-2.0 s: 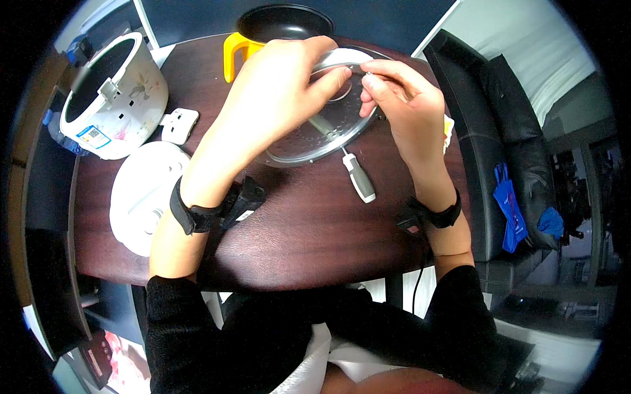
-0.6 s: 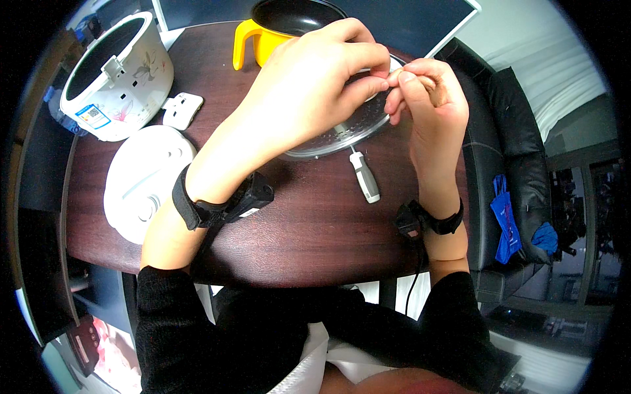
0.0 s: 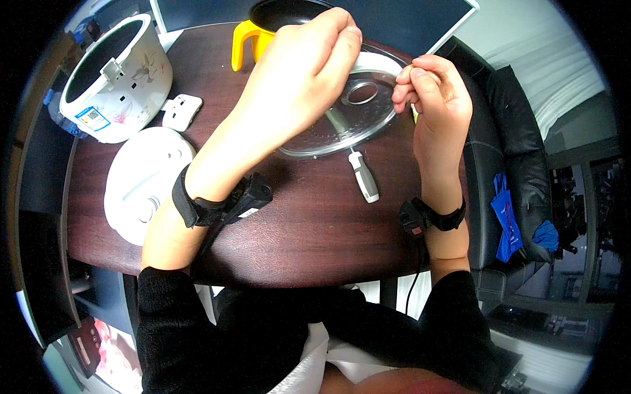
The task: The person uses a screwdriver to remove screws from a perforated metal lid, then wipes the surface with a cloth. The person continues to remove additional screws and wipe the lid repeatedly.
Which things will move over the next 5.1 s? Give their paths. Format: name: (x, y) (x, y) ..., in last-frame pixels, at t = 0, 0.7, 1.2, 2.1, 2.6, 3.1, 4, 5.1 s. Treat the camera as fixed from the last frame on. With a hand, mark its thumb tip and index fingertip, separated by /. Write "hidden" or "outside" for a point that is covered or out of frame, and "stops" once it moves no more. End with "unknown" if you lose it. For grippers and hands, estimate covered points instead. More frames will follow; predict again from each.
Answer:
small metal screw: (387, 75) (389, 69) hidden hidden (405, 69) hidden hidden (381, 72)
left hand: (356, 35)/(349, 45) (372, 73)/(373, 57) (373, 60)/(367, 54) (370, 52)/(363, 45) (368, 76)/(357, 53) (364, 73)/(359, 53) (371, 83)/(370, 70) (374, 78)/(368, 51)
right hand: (412, 71)/(409, 60) (407, 70)/(399, 61) (406, 70)/(400, 61) (413, 70)/(407, 59) (404, 74)/(397, 59) (403, 76)/(392, 64) (390, 77)/(377, 72) (379, 79)/(384, 78)

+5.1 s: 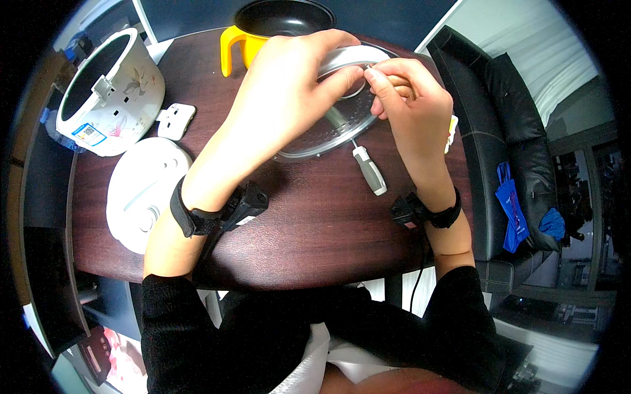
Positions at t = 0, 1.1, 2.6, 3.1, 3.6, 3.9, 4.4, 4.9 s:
glass lid with white handle: (326, 105) (337, 107) (340, 109) (340, 109) (340, 110) (339, 108) (321, 104) (324, 105)
left hand: (360, 74)/(352, 47) (367, 82)/(363, 52) (372, 89)/(369, 59) (371, 91)/(370, 60) (370, 90)/(368, 61) (368, 90)/(369, 61) (334, 65)/(325, 43) (351, 65)/(325, 47)
right hand: (366, 74)/(372, 73) (377, 74)/(379, 80) (378, 82)/(383, 87) (382, 79)/(382, 90) (379, 81)/(384, 88) (383, 79)/(375, 100) (388, 101)/(388, 119) (365, 175)/(383, 157)

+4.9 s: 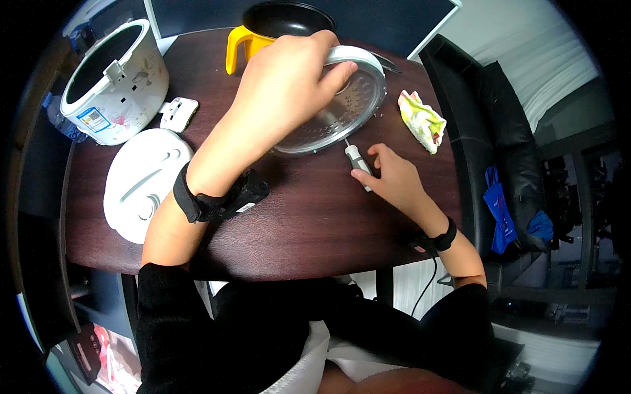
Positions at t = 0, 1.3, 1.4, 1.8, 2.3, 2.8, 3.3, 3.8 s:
gray and white screwdriver: (353, 153) (435, 130) (437, 131) (439, 131) (429, 138) (414, 157) (423, 146) (395, 164)
left hand: (351, 68)/(329, 51) (349, 70)/(334, 52) (351, 71)/(335, 52) (349, 70)/(335, 50) (352, 72)/(333, 58) (353, 71)/(335, 59) (356, 73)/(339, 58) (354, 72)/(336, 62)
right hand: (358, 172)/(375, 156) (438, 149)/(451, 132) (442, 149)/(454, 131) (443, 149)/(456, 131) (428, 160)/(435, 146) (426, 169)/(407, 179) (423, 162)/(427, 152) (410, 164)/(386, 196)

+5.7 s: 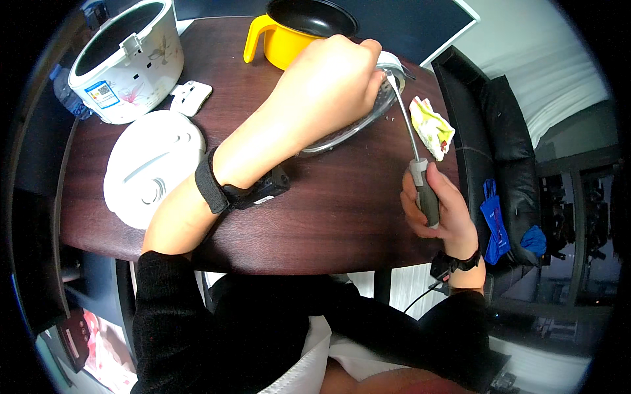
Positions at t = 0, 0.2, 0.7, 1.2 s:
gray and white screwdriver: (418, 164) (417, 168) (434, 146) (411, 170)
right hand: (432, 160)/(412, 196) (432, 163)/(410, 200) (434, 153)/(436, 161) (426, 157)/(404, 196)

